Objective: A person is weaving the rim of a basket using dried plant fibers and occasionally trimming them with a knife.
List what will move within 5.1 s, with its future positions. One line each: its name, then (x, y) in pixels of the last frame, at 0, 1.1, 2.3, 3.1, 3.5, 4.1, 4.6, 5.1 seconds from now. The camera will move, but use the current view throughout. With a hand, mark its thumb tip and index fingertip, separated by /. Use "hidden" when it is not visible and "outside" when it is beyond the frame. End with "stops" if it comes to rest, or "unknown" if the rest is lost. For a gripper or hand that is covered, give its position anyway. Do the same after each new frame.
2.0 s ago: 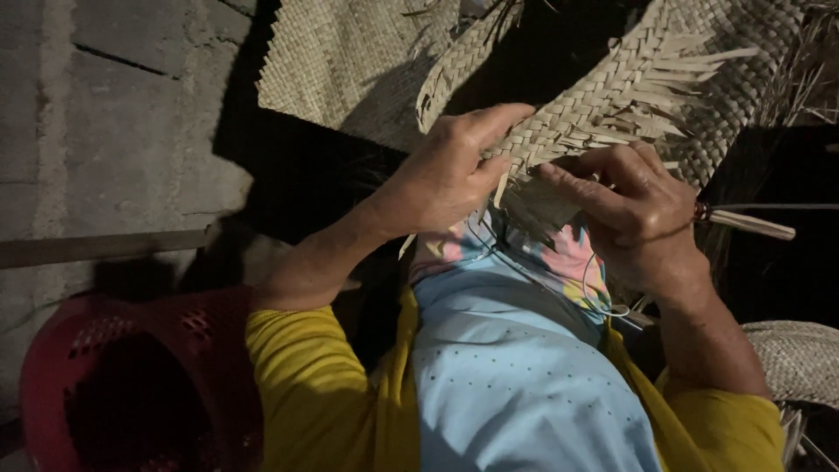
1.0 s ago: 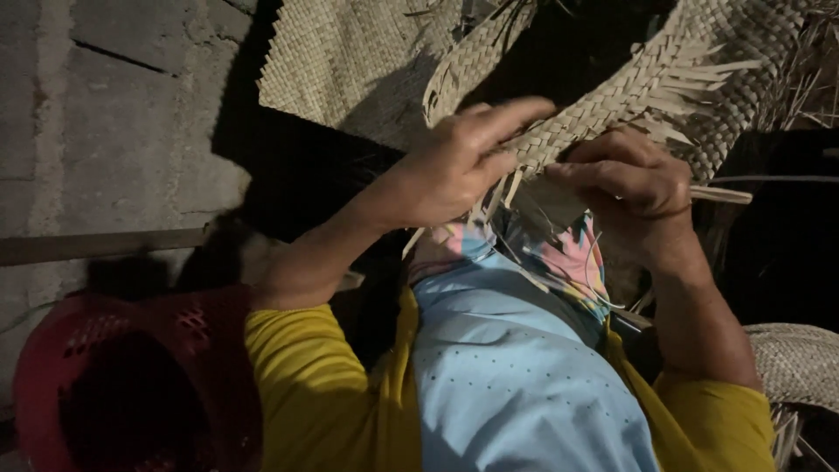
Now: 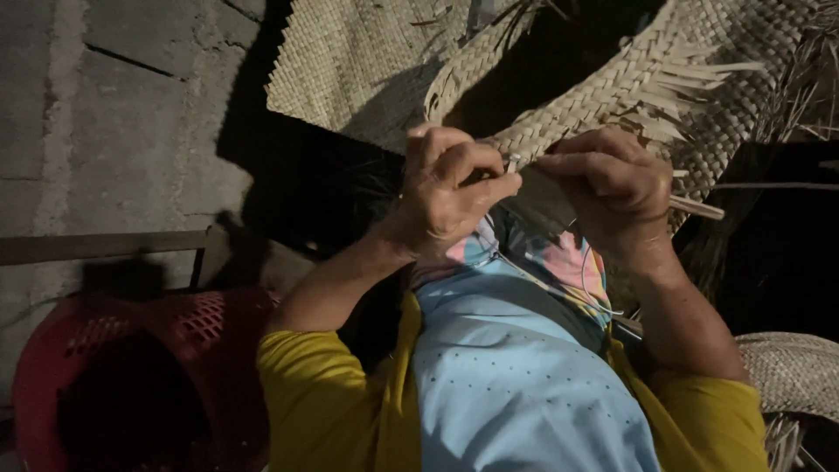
woven plant-fiber basket: (616, 94) (598, 103) (606, 101) (605, 101) (604, 103) (598, 100) stops
small knife with pale handle: (684, 205) (650, 216) (674, 203) (672, 204) (666, 208) (655, 206) stops
left hand: (520, 181)/(521, 185) (481, 161)/(474, 167) (508, 163)/(501, 158) (498, 162)/(499, 148) (499, 176)/(506, 163) (505, 170)/(487, 165) (509, 197)/(508, 191) (492, 172)/(492, 166)
right hand: (547, 159)/(539, 164) (517, 173)/(511, 175) (542, 177)/(536, 174) (543, 176)/(537, 173) (539, 177)/(532, 175) (527, 173)/(520, 174) (525, 172)/(521, 171) (526, 166)/(516, 166)

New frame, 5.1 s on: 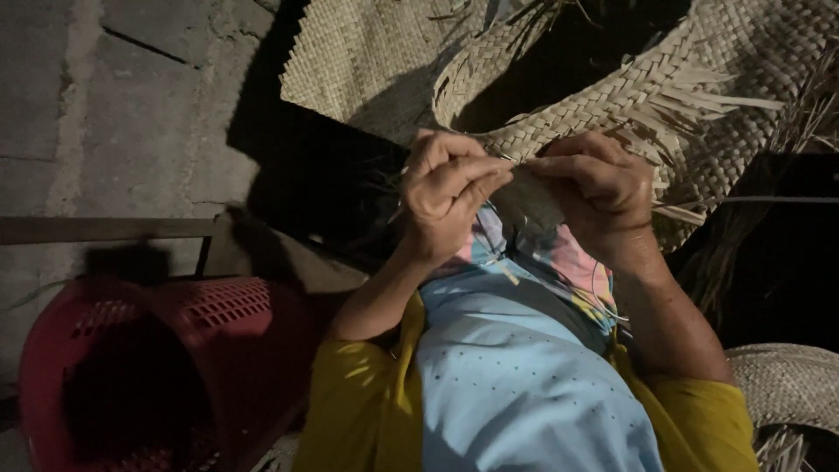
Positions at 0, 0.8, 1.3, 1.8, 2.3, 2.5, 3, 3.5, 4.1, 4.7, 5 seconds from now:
small knife with pale handle: (665, 210) (660, 213) (643, 216) (643, 217) (648, 212) (658, 210) (677, 201) (681, 199) (688, 200) (688, 197) (697, 202)
left hand: (504, 168)/(505, 161) (515, 163)/(508, 155) (485, 152)/(479, 147) (486, 154)/(478, 150) (491, 164)/(489, 157) (495, 163)/(493, 159) (508, 158)/(505, 157) (510, 159)/(507, 156) (519, 158)/(513, 151) (516, 159)/(511, 142) (515, 154)/(514, 137)
right hand: (538, 164)/(528, 163) (531, 167)/(521, 166) (516, 169)/(509, 166) (525, 168)/(517, 166) (532, 172)/(521, 170) (536, 170)/(525, 170) (542, 167)/(535, 167) (548, 167)/(541, 167) (550, 167)/(542, 165) (548, 170)/(540, 171) (552, 170)/(539, 172)

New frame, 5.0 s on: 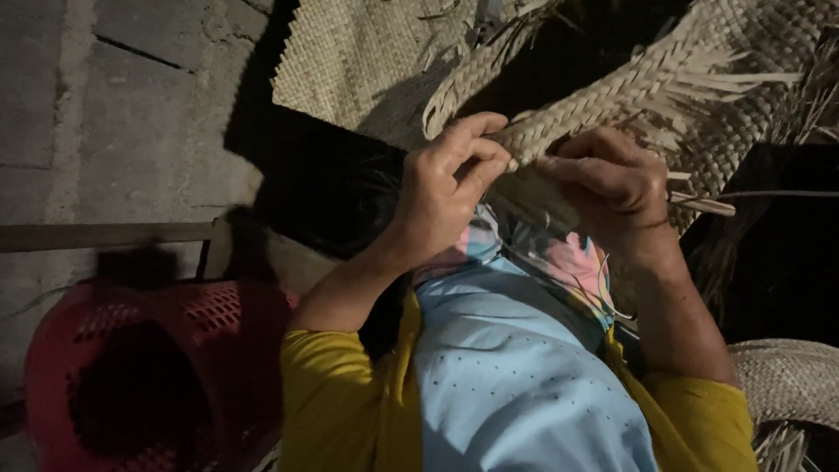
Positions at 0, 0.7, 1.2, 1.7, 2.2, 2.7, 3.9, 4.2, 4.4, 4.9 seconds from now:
woven plant-fiber basket: (619, 92) (623, 95) (620, 97) (617, 93) (619, 95) (626, 99) (631, 108) (630, 103) stops
small knife with pale handle: (692, 202) (694, 222) (685, 235) (691, 235) (701, 224) (723, 230) (722, 217) (704, 201) stops
left hand: (507, 155)/(506, 137) (513, 134)/(486, 167) (533, 182)/(485, 173) (521, 158)/(474, 177) (527, 153)/(491, 167) (513, 163)/(520, 135) (515, 160)/(550, 126) (519, 156)/(550, 122) (509, 153)/(544, 115) (512, 173)/(547, 113)
right hand: (545, 170)/(533, 172) (566, 167)/(542, 164) (585, 188)/(540, 166) (584, 181)/(541, 164) (567, 178)/(545, 177) (592, 181)/(558, 175) (573, 184)/(551, 175) (553, 187)/(555, 182) (562, 176)/(562, 175) (562, 172)/(560, 176)

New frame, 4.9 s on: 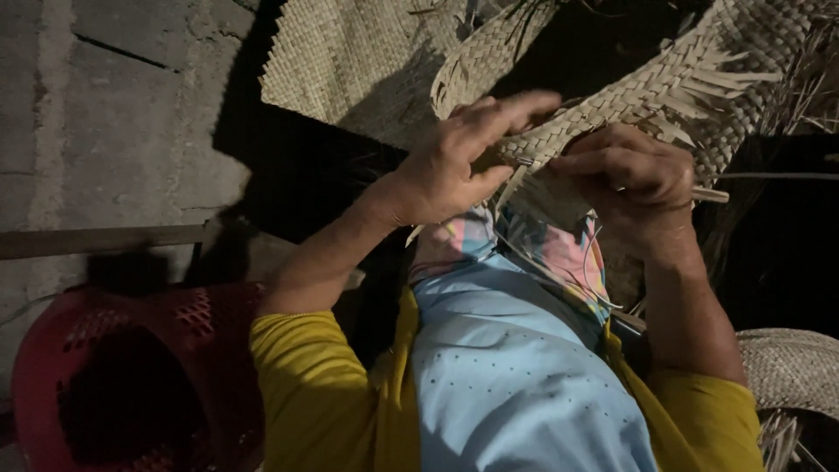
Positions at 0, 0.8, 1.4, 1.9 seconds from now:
woven plant-fiber basket: (627, 94) (608, 98) stops
small knife with pale handle: (703, 193) (673, 198) stops
left hand: (508, 169)/(544, 108) (513, 185)/(513, 175) (518, 177)/(519, 164) (503, 160)/(493, 156)
right hand: (559, 168)/(557, 172) (535, 159)/(530, 161) (537, 160)/(531, 162) (532, 166)/(536, 167)

